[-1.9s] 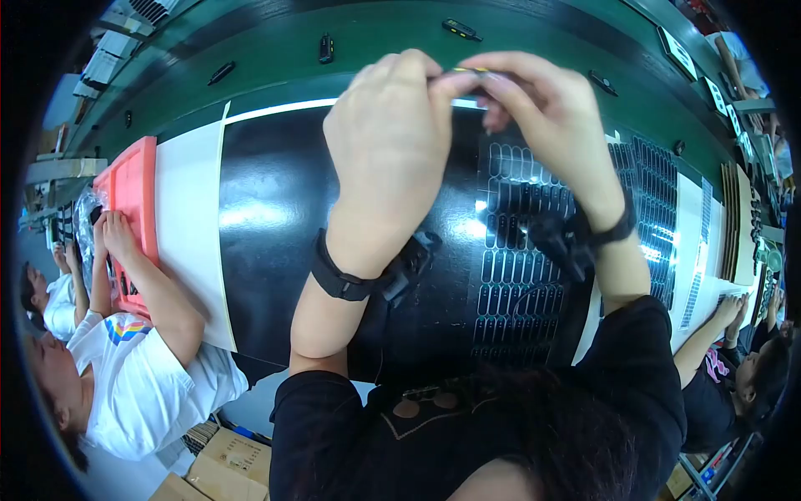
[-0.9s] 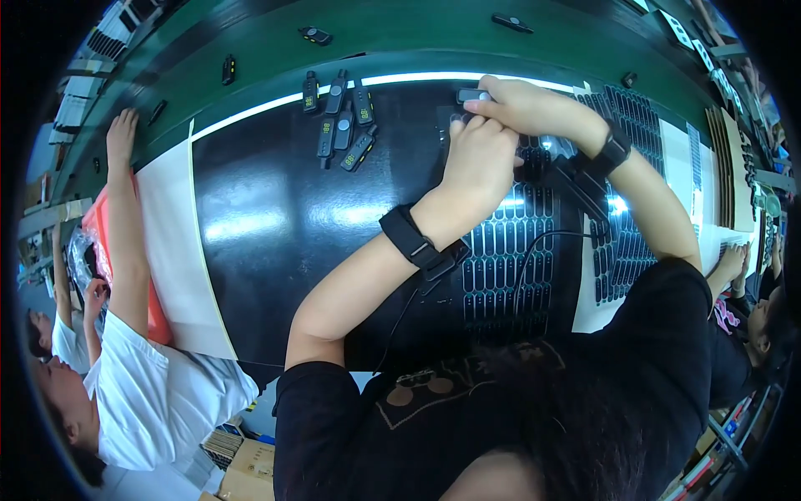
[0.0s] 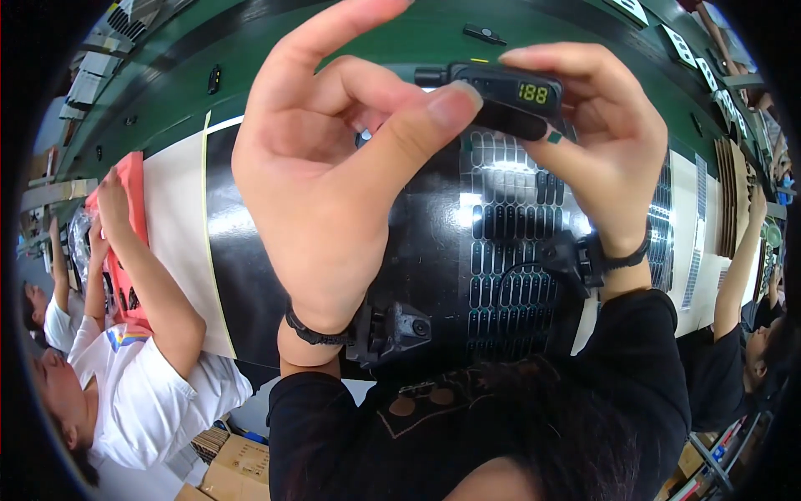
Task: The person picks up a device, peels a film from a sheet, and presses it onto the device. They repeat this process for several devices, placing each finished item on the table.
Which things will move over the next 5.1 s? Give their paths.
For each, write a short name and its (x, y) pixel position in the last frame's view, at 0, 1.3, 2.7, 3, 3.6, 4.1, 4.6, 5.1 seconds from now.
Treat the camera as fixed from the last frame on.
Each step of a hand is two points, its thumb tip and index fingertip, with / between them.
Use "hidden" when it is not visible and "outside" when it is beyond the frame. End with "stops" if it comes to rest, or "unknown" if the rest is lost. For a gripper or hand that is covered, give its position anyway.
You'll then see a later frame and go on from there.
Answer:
small black device: (494, 85) (382, 67) (405, 85) (398, 59) (425, 62) (281, 6) stops
small black device: (656, 115) (656, 115) (656, 115) (656, 115) (656, 115) (365, 47) (444, 35) (503, 94)
black oval film with green tab: (511, 121) (441, 88) (445, 99) (434, 75) (445, 66) hidden hidden hidden
black oval film with green tab: hidden hidden hidden hidden hidden (312, 54) (352, 68) (511, 90)
left hand: (426, 104)/(374, 11) (362, 66)/(331, 2) (345, 109)/(303, 25) (343, 95)/(299, 22) (388, 76)/(334, 7) (291, 37)/(272, 36) (304, 57)/(297, 40) (439, 71)/(421, 61)
right hand: (513, 116)/(517, 56) (457, 101)/(444, 55) (451, 126)/(442, 54) (434, 112)/(422, 36) (441, 88)/(434, 34) (361, 42)/(354, 29) (431, 28)/(418, 15) (480, 135)/(500, 57)

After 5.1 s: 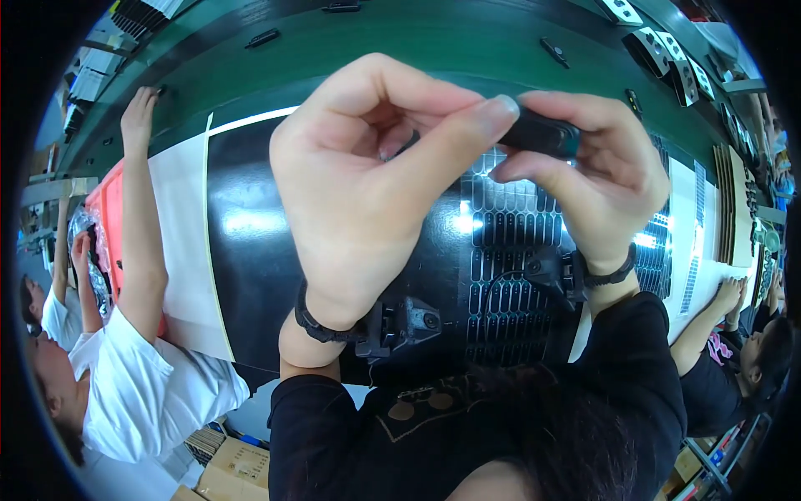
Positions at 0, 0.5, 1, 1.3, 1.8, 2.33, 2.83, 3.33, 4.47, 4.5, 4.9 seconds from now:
small black device: (528, 128) (539, 139) (465, 54) (249, 68) stops
small black device: (554, 53) (554, 53) (554, 53) (554, 53) (554, 53) (521, 42) (493, 36) (525, 71) (488, 87) (487, 83) (455, 45)
small black device: (633, 103) (633, 103) (633, 103) (633, 103) (633, 103) (633, 103) (633, 103) (633, 103) hidden hidden (393, 42)
black oval film with green tab: (541, 135) (553, 152) hidden hidden hidden hidden hidden hidden hidden hidden hidden
black oval film with green tab: hidden hidden hidden hidden hidden (516, 128) (510, 102) (543, 106) hidden hidden hidden
black oval film with green tab: hidden hidden hidden hidden hidden hidden (441, 161) (467, 155) hidden hidden hidden
left hand: (482, 117)/(468, 108) (494, 132)/(486, 117) (453, 64)/(434, 63) (530, 122)/(517, 112) (574, 153)/(568, 147) (525, 133)/(531, 99) (439, 83)/outside (470, 73)/(414, 5) (440, 55)/(392, 16) (435, 53)/(388, 16) (348, 57)/(322, 33)
right hand: (507, 168)/(531, 99) (520, 176)/(545, 115) (481, 63)/(463, 41) (560, 80)/(551, 50) (585, 149)/(588, 118) (430, 29)/(459, 19) (520, 69)/(511, 31) (543, 134)/(552, 78) (515, 89)/(502, 71) (513, 86)/(501, 68) (399, 42)/(369, 27)

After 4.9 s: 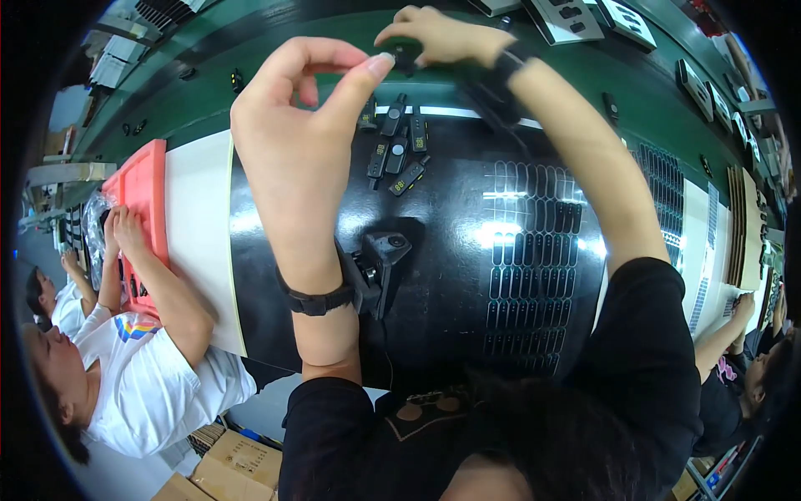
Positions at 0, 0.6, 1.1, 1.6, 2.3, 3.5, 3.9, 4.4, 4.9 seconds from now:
small black device: (498, 89) (446, 14) stops
small black device: (405, 56) (509, 101) (536, 133) (549, 141) (564, 154) (474, 53) stops
small black device: (611, 108) (611, 108) (611, 108) (611, 108) (611, 108) (499, 86) (550, 131) (563, 141) (534, 127)
black oval film with green tab: hidden (514, 122) (555, 149) (567, 153) (585, 170) hidden hidden hidden hidden
black oval film with green tab: hidden (427, 196) (449, 206) (471, 217) hidden (486, 109) (554, 140) (566, 150) hidden
left hand: (373, 77)/(347, 48) (447, 111)/(437, 94) (495, 135)/(487, 120) (500, 142)/(497, 130) (515, 148)/(513, 136) (434, 104)/(415, 32) (489, 127)/(480, 55) (513, 137)/(499, 70) (517, 130)/(499, 115)
right hand: (410, 55)/(380, 37) (498, 123)/(496, 73) (528, 159)/(532, 100) (549, 177)/(555, 118) (569, 184)/(583, 132) (520, 102)/(515, 67) (553, 161)/(562, 111) (558, 178)/(575, 126) (550, 134)/(546, 108)

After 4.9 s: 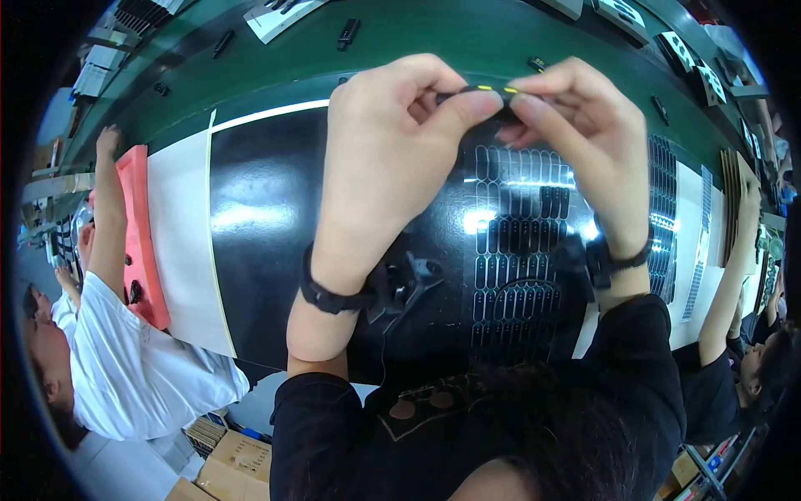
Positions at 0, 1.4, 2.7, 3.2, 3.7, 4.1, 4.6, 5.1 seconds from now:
small black device: (496, 99) (415, 28) stops
small black device: (538, 65) (464, 22) (550, 95) (488, 66) (149, 268) stops
small black device: (660, 110) (660, 110) (660, 110) (660, 110) (498, 33) (481, 38) (511, 97) (515, 96)
black oval film with green tab: hidden (517, 150) (558, 115) hidden hidden hidden hidden hidden
black oval film with green tab: hidden (528, 72) hidden outside (433, 54) (469, 85) (528, 107) (538, 107)
black oval film with green tab: hidden hidden hidden hidden hidden (396, 153) (428, 190) (428, 192)
left hand: (481, 105)/(462, 91) (490, 136)/(485, 77) (499, 80)/outside (487, 83)/outside (413, 44)/(388, 39) (413, 66)/(403, 46) (454, 87)/(439, 77) (461, 88)/(449, 85)
right hand: (518, 107)/(514, 78) (448, 38)/(458, 20) (532, 134)/(541, 73) (511, 85)/(496, 56) (499, 38)/(516, 30) (478, 59)/(478, 20) (508, 133)/(508, 68) (517, 130)/(515, 67)

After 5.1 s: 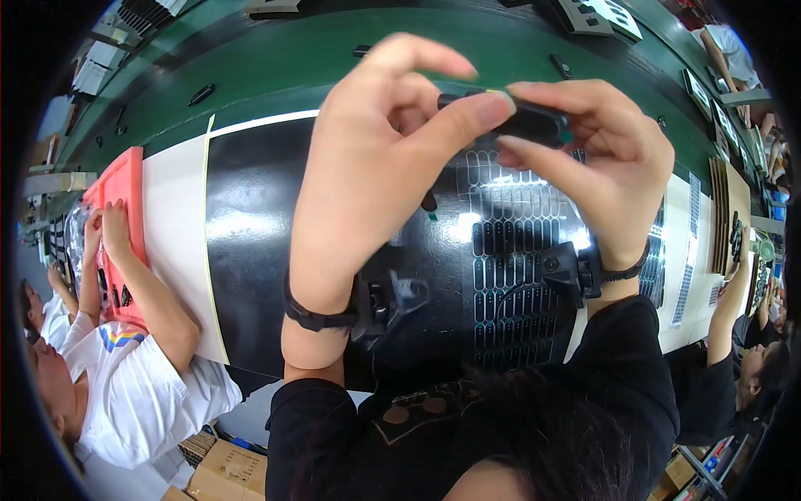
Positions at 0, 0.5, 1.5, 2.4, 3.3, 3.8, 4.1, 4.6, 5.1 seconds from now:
small black device: (513, 115) (440, 38) (440, 38) (440, 38) (440, 38) (440, 38) hidden hidden hidden
small black device: (562, 65) (551, 79) (521, 120) (348, 23) (348, 23) (348, 23) hidden hidden hidden
clear sheet of oval films: (513, 257) (513, 257) (513, 257) (513, 257) (515, 288) (583, 403) (499, 248) (505, 259) (505, 248)
black oval film with green tab: (429, 203) (454, 184) (531, 129) hidden hidden hidden hidden hidden hidden
left hand: (462, 107)/(450, 104) (403, 76)/(387, 61) (480, 107)/(455, 62) (396, 99)/(384, 82) (470, 229)/(444, 185) (531, 330)/(552, 335) (459, 287)/(455, 281) (499, 332)/(524, 300) (435, 301)/(427, 242)
right hand: (512, 146)/(513, 89) (496, 42)/(507, 18) (510, 148)/(526, 86) (589, 147)/(578, 117) (524, 218)/(525, 153) (612, 327)/(608, 310) (523, 276)/(521, 263) (505, 269)/(521, 253) (528, 275)/(528, 263)

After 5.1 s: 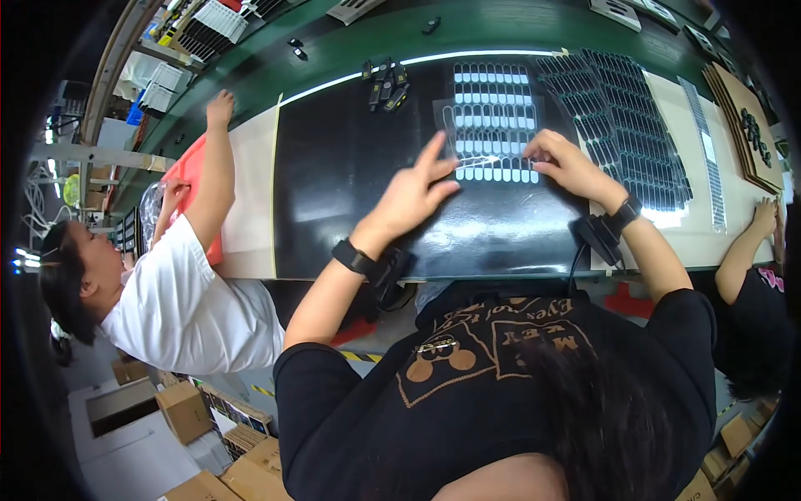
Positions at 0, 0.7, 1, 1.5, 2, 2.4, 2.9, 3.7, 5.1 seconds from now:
small black device: (431, 25) (431, 25) (431, 25) (431, 25) (431, 25) (342, 49) (451, 78) (450, 81) (481, 46)
clear sheet of oval films: (493, 125) (493, 115) (494, 115) (495, 105) (500, 114) (497, 128) (538, 118) (534, 145) (534, 145)
left hand: (451, 185)/(436, 137) (451, 141)/(452, 144) (453, 125)/(447, 135) (517, 172)/(506, 129) (446, 131)/(441, 115) (345, 55)/(333, 53) (445, 71)/(437, 64) (514, 98)/(511, 93) (452, 27)/(429, 2)
right hand: (537, 168)/(531, 154) (538, 138)/(543, 148) (523, 131)/(535, 122) (514, 136)/(539, 110) (545, 153)/(539, 116) (521, 166)/(522, 173) (574, 24)/(559, 29) (519, 86)/(523, 67) (478, 51)/(470, 22)

